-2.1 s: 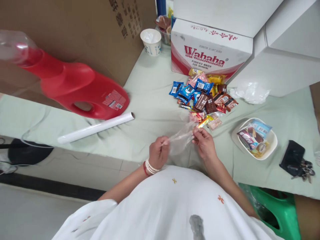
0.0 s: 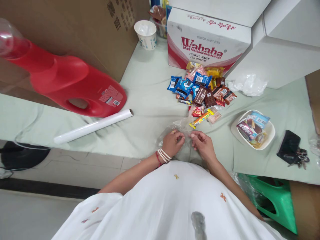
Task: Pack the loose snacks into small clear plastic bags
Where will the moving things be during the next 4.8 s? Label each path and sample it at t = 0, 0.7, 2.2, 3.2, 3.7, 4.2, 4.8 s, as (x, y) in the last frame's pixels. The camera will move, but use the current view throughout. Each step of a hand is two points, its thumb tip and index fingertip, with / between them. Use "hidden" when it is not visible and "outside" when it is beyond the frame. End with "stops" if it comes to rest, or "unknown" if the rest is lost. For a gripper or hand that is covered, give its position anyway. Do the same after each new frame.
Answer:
clear plastic wrap piece: (180, 132) (182, 137) (178, 132) (176, 140) stops
red cracker packet: (198, 111) (198, 111) (198, 111) (205, 113) (195, 116) stops
left hand: (183, 138)/(184, 139) (179, 132)/(177, 135) (165, 129)/(162, 124) (165, 145)/(164, 129) (164, 144)/(164, 129) stops
right hand: (190, 135)/(190, 134) (191, 135)/(190, 138) (196, 137)/(192, 133) (204, 112)/(205, 112) (203, 96)/(211, 98) (192, 98)/(203, 94) (191, 99)/(200, 96)

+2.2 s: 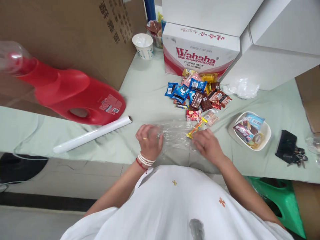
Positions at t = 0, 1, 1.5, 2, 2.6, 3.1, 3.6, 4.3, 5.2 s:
clear plastic wrap piece: (176, 137) (174, 144) (174, 144) (174, 144) (174, 144) (174, 144) (174, 144) (171, 142) (155, 151)
dark brown snack packets: (197, 100) (197, 100) (197, 100) (191, 99) (193, 99) (179, 114) (168, 145) (174, 146) (167, 146)
red cracker packet: (194, 115) (202, 117) (196, 119) stops
left hand: (164, 134)/(160, 129) (164, 150)/(163, 134) (163, 149)/(163, 134) (164, 148)/(163, 134) (163, 148)/(163, 134) (165, 150)/(162, 133) (157, 156)/(155, 136) (153, 138)/(152, 136) (144, 149)/(147, 154)
right hand: (194, 140)/(190, 136) (200, 116)/(202, 116) (199, 101)/(207, 102) (189, 103)/(199, 99) (188, 103)/(196, 101) (183, 116)/(181, 111) (171, 149)/(168, 138) (197, 143)/(196, 144) (181, 154)/(168, 151)

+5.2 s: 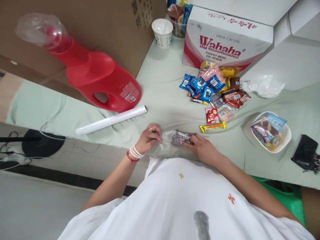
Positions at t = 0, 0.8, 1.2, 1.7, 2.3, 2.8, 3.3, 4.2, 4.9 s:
clear plastic wrap piece: (173, 141) (190, 139) (186, 137) (224, 136) (276, 135) (297, 125) stops
clear plastic wrap piece: hidden hidden hidden hidden hidden hidden (251, 84) (219, 137) (197, 137)
dark brown snack packets: (181, 139) (189, 139) (184, 137) (221, 136) (275, 135) (297, 125) stops
white bowl of wrapped snacks: (269, 132) (269, 132) (269, 132) (269, 132) (269, 132) (277, 121) (281, 119) stops
left hand: (158, 139)/(162, 144) (184, 138)/(185, 136) (184, 138)/(178, 135) (194, 144)/(192, 135) (191, 141)/(188, 141) (191, 140)/(190, 140) (176, 143)/(178, 144) (213, 134)/(207, 134) (188, 131)/(192, 131)
right hand: (194, 148)/(181, 143) (200, 139)/(201, 132) (191, 140)/(188, 142) (232, 142)/(229, 135) (284, 141)/(281, 139) (264, 133)/(270, 122) (254, 80)/(261, 81) (233, 142)/(231, 143) (209, 133)/(208, 135)

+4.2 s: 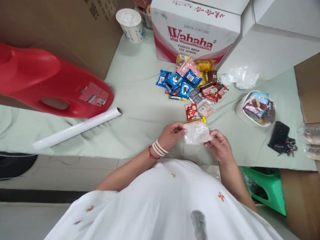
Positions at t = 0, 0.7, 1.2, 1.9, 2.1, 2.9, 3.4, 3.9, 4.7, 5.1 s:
clear plastic wrap piece: (197, 133) (174, 136) (163, 126) (164, 126) (171, 125) (172, 133) (180, 133) (174, 135) (180, 134) (179, 135)
left hand: (190, 131)/(185, 132) (165, 131)/(169, 130) (155, 126)/(160, 124) (136, 134)/(138, 132) (161, 129)/(161, 130) (163, 127)/(158, 122) (186, 131)/(184, 135) (136, 131)/(136, 133) (137, 133)/(132, 129) (162, 128)/(160, 128)
right hand: (210, 138)/(210, 138) (186, 131)/(187, 133) (182, 128)/(183, 127) (185, 125)/(187, 127) (185, 126)/(186, 128) (192, 131)/(193, 133) (190, 132)/(190, 134) (209, 130)/(208, 131) (197, 133)/(198, 125) (198, 126)/(208, 115)

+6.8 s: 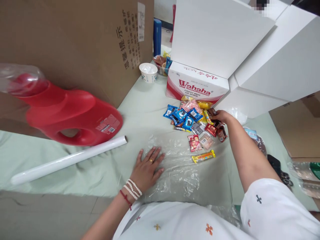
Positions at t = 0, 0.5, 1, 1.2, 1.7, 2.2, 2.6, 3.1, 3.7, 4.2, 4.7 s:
clear plastic wrap piece: (175, 168) (175, 168) (175, 168) (175, 168) (172, 162) (169, 157) (167, 158) (170, 168) (178, 167) (172, 167) (182, 166)
brown chocolate snack packet: (212, 113) (220, 110) (169, 165) (174, 166) (174, 166) (180, 167) (176, 166) (171, 167) (178, 168) (172, 167) (182, 168)
left hand: (162, 167)/(166, 154) (163, 171)/(163, 151) (160, 173)/(163, 151) (148, 186)/(157, 168) (146, 163)/(147, 162) (170, 168)/(177, 163) (173, 167)/(176, 163) (152, 146)/(151, 143) (172, 164)/(175, 163) (172, 165)/(169, 164) (184, 173)/(185, 165)
right hand: (209, 117)/(213, 115) (218, 118)/(223, 115) (177, 170)/(172, 158) (182, 185)/(178, 169) (201, 174)/(198, 174) (179, 148)/(179, 136) (179, 162)/(177, 163) (177, 176)/(164, 171) (186, 173)/(181, 164) (179, 170)/(175, 170) (184, 177)/(183, 162)

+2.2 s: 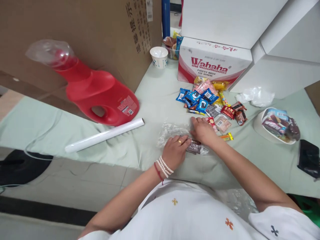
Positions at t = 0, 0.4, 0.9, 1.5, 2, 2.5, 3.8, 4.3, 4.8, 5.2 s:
clear plastic wrap piece: (182, 138) (181, 139) (184, 148) (192, 148) (186, 148) (196, 145) (301, 102) stops
clear plastic wrap piece: hidden hidden hidden hidden hidden hidden hidden hidden (243, 96) (248, 112)
brown chocolate snack packet: (194, 147) (190, 146) (185, 148) (192, 148) (186, 148) (196, 146) (301, 102) stops
white bowl of wrapped snacks: (277, 126) (277, 126) (277, 126) (277, 126) (277, 126) (277, 126) (276, 120) (283, 109) (287, 109) (287, 109)
left hand: (184, 147)/(191, 143) (187, 147)/(190, 144) (166, 126)/(165, 124) (185, 145)/(188, 144) (185, 146)/(183, 145) (199, 150)/(199, 143) (168, 158)/(168, 155) unknown
right hand: (192, 130)/(192, 119) (193, 142)/(191, 143) (191, 156)/(179, 151) (200, 152)/(195, 144) (193, 150)/(189, 149) (198, 155)/(197, 142) (273, 133)/(269, 130) (287, 127)/(286, 122) (249, 92)/(250, 88) (245, 113)/(245, 111)

